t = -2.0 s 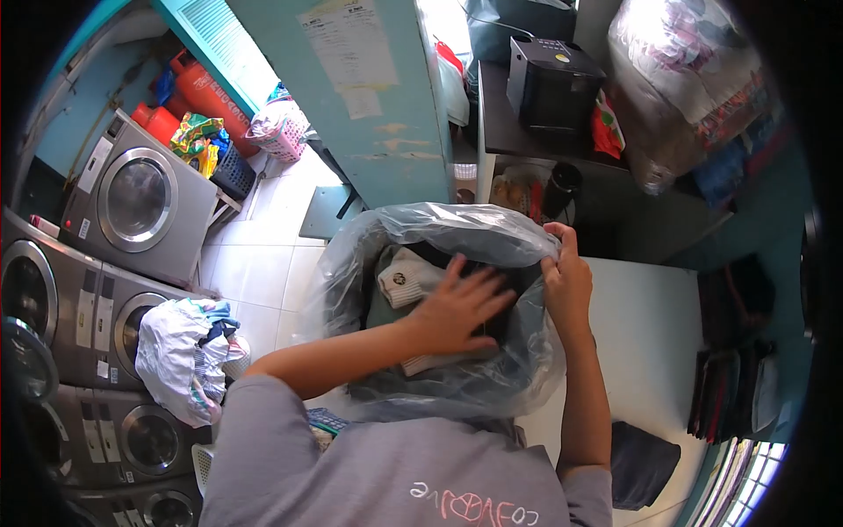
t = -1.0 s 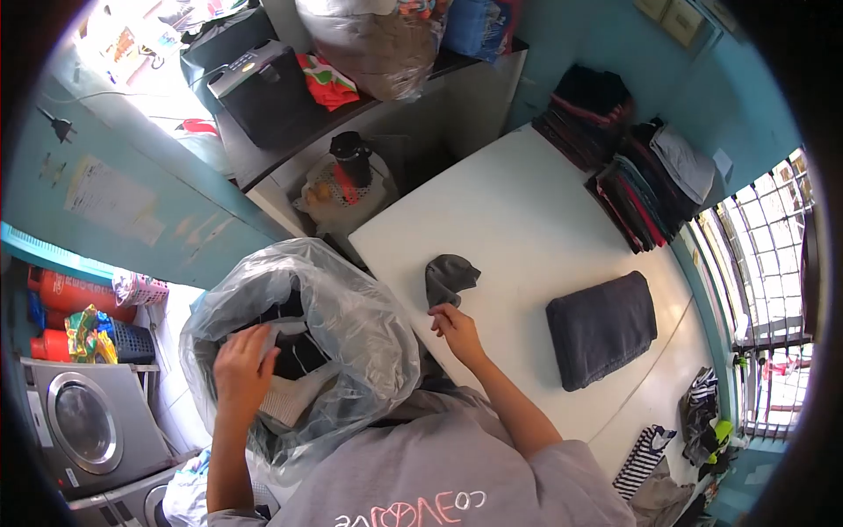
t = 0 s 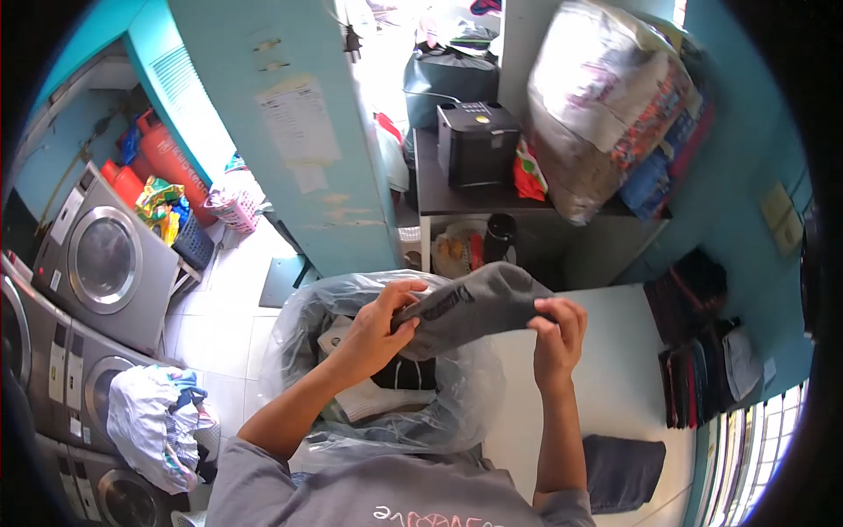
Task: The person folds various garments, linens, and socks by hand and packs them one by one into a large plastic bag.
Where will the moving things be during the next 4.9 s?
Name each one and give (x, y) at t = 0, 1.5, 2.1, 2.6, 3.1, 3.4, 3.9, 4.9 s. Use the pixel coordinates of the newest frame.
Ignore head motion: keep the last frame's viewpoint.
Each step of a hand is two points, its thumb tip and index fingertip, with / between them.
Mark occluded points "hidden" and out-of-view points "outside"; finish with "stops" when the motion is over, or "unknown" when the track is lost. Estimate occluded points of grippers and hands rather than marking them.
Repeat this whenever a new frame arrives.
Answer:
dark gray sock: (472, 308) (389, 330) (408, 334) (372, 362) (374, 356) stops
left hand: (420, 327)/(423, 288) (359, 304)/(360, 283) (351, 335)/(338, 297) (325, 362)/(319, 332) (324, 344)/(321, 323) (400, 394)/(410, 357) (411, 397)/(414, 353) (429, 370)/(416, 342)
right hand: (527, 326)/(530, 322) (435, 356)/(430, 314) (474, 319)/(480, 305) (418, 364)/(411, 341) (436, 348)/(426, 328) (497, 467)/(455, 417) (643, 419)/(640, 371) (657, 387)/(655, 382)

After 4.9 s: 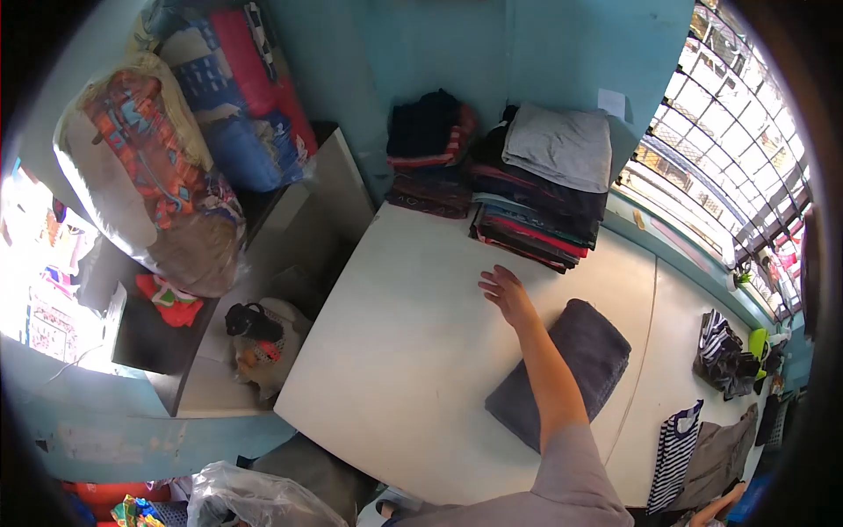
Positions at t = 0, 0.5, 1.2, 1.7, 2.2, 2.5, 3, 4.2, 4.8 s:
large clear plastic bag: (261, 501) (261, 501) (261, 501) (261, 501) (261, 501) (261, 501) (261, 501) (261, 501) (293, 511)
stack of folded dark clothes: (537, 200) (541, 201) (546, 201) (543, 215) (509, 250) (471, 295) (423, 391) (354, 511) (354, 511)
folded light gray garment: (558, 146) (558, 146) (558, 147) (554, 159) (517, 197) (470, 252) (419, 355) (367, 486) (356, 488)

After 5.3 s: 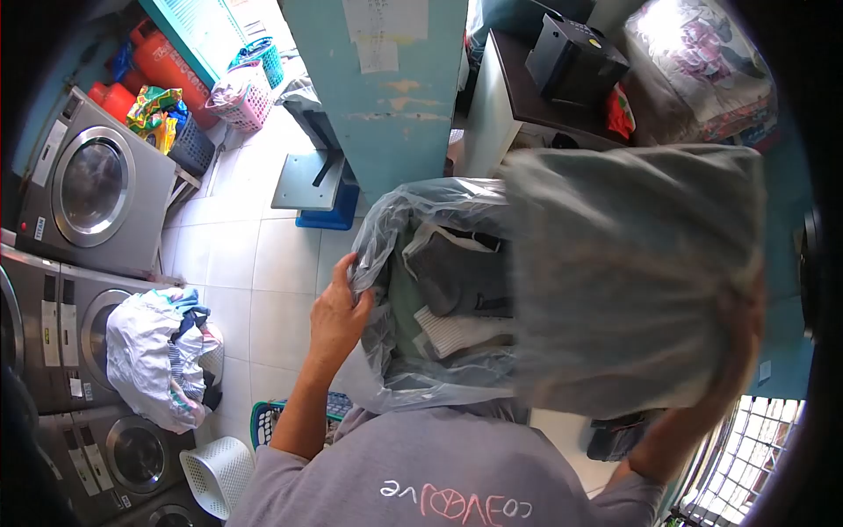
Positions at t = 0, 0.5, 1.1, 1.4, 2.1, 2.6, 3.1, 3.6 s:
large clear plastic bag: (441, 292) (470, 297) (463, 288) (465, 296) (467, 302) (470, 288) (467, 295) (459, 297)
folded light gray garment: (632, 277) (466, 305) (462, 301) (458, 297) (467, 315) stops
left hand: (368, 290)/(350, 254) (369, 291)/(349, 252) (486, 368)/(521, 346) (477, 361)/(520, 343) (485, 330)/(521, 302) (497, 343)/(529, 307) (431, 198)/(435, 181) (427, 187)/(431, 170)
right hand: (724, 302)/(738, 255) (506, 335)/(538, 286) (542, 381)/(538, 368) (547, 380)/(544, 372) (529, 238)/(534, 199) (529, 170)/(522, 162) (515, 193)/(508, 180) (521, 250)/(522, 218)

